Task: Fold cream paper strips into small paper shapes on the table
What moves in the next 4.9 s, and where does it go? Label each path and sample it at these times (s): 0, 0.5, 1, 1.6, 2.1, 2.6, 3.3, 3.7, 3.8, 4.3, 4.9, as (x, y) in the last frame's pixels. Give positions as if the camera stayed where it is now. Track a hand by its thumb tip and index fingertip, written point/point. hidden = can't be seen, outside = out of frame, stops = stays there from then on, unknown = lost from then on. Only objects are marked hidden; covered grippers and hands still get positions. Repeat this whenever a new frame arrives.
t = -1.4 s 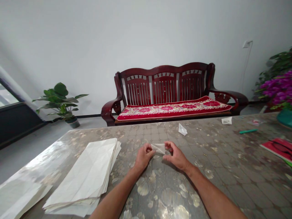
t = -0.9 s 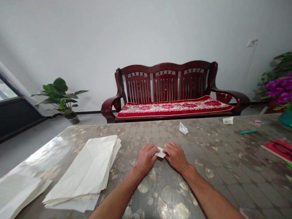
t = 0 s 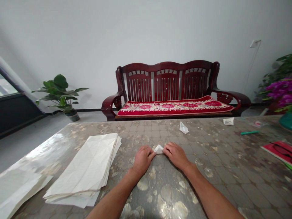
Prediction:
left hand: (155, 152)/(153, 157) (155, 150)/(152, 153) (155, 149)/(153, 150) (154, 150)/(153, 151) (155, 149)/(153, 151) (156, 148)/(153, 150) (159, 152)/(159, 148) (159, 150)/(157, 149) (159, 150)/(157, 150) (158, 149)/(157, 150) (161, 157)/(161, 146)

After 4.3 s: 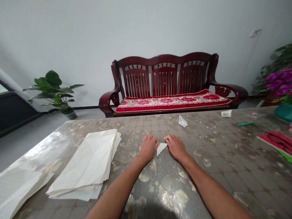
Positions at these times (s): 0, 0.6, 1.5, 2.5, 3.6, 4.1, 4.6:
small folded cream paper: (161, 147) (161, 146) (158, 144) (158, 146) (159, 141) stops
left hand: (158, 143)/(157, 143) (161, 150)/(160, 140) (157, 138)/(158, 139) (161, 149)/(162, 140) (157, 147)/(158, 135) (158, 146)/(159, 136) (157, 143)/(156, 138)
right hand: (167, 140)/(165, 142) (166, 146)/(164, 144) (161, 145)/(158, 137) (163, 147)/(156, 138) (164, 146)/(159, 135) (164, 146)/(160, 135) (164, 145)/(161, 139)

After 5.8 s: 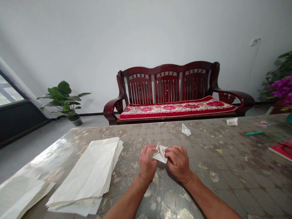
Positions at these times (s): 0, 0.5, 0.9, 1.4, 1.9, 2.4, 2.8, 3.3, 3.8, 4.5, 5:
small folded cream paper: (160, 154) (161, 154) (163, 147) (162, 154) (165, 157) (163, 153) (163, 152) (164, 154) (166, 157) (166, 158) (168, 160)
left hand: (155, 153)/(156, 152) (157, 154)/(159, 154) (159, 152)/(162, 153) (160, 151)/(162, 147) (164, 155)/(167, 151) (162, 155)/(165, 149) (160, 155)/(164, 150) (162, 152)/(165, 148) (164, 154)/(168, 148) (163, 158)/(168, 152) (166, 168)/(168, 156)
right hand: (170, 155)/(166, 157) (169, 154)/(166, 157) (168, 150)/(165, 149) (166, 150)/(164, 149) (165, 151)/(164, 153) (165, 157)/(162, 153) (167, 155)/(163, 151) (168, 153)/(165, 151) (170, 154)/(168, 155) (169, 155)/(167, 156) (175, 158)/(169, 161)

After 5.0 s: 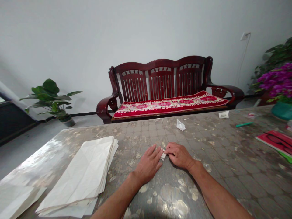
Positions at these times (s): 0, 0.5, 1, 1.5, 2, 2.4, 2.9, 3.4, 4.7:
left hand: (162, 163)/(164, 151) (161, 172)/(164, 157) (160, 168)/(165, 157) (158, 159)/(160, 156) (160, 158)/(159, 157) (160, 154)/(158, 157) (157, 150)/(154, 153) (156, 149)/(154, 151) (158, 149)/(156, 145)
right hand: (170, 153)/(164, 156) (164, 154)/(164, 157) (165, 156)/(161, 159) (163, 156)/(162, 156) (162, 158)/(163, 156) (162, 154)/(164, 156) (164, 150)/(166, 153) (162, 150)/(165, 153) (162, 146)/(163, 147)

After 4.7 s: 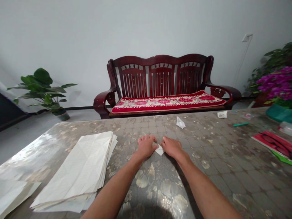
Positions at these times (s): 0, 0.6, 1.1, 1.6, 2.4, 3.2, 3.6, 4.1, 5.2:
left hand: (157, 146)/(155, 142) (159, 146)/(162, 143) (159, 149)/(159, 144) (159, 146)/(159, 146) (162, 153)/(160, 155) (160, 146)/(158, 148) (159, 147)/(157, 150) (159, 148)/(157, 150) (158, 148)/(158, 145)
right hand: (162, 143)/(163, 144) (165, 146)/(165, 144) (165, 147)/(165, 140) (167, 147)/(166, 149) (165, 152)/(164, 153) (165, 147)/(167, 151) (164, 147)/(166, 152) (164, 146)/(166, 151) (162, 146)/(167, 149)

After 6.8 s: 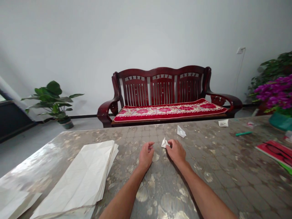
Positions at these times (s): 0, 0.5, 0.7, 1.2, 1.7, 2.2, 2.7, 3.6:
small folded cream paper: (165, 144) (160, 157) (160, 158) (160, 156) (160, 153) (160, 152) (161, 153) (160, 156)
left hand: (152, 150)/(153, 144) (156, 155)/(158, 150) (157, 155)/(159, 153) (155, 155)/(157, 154) (153, 154)/(156, 154) (152, 154)/(155, 152) (159, 158)/(159, 156) (157, 158)/(157, 156)
right hand: (168, 145)/(168, 144) (164, 155)/(161, 154) (164, 154)/(162, 155) (167, 153)/(164, 151) (166, 150)/(165, 151) (167, 150)/(166, 150) (167, 151)/(167, 151) (162, 157)/(161, 156)

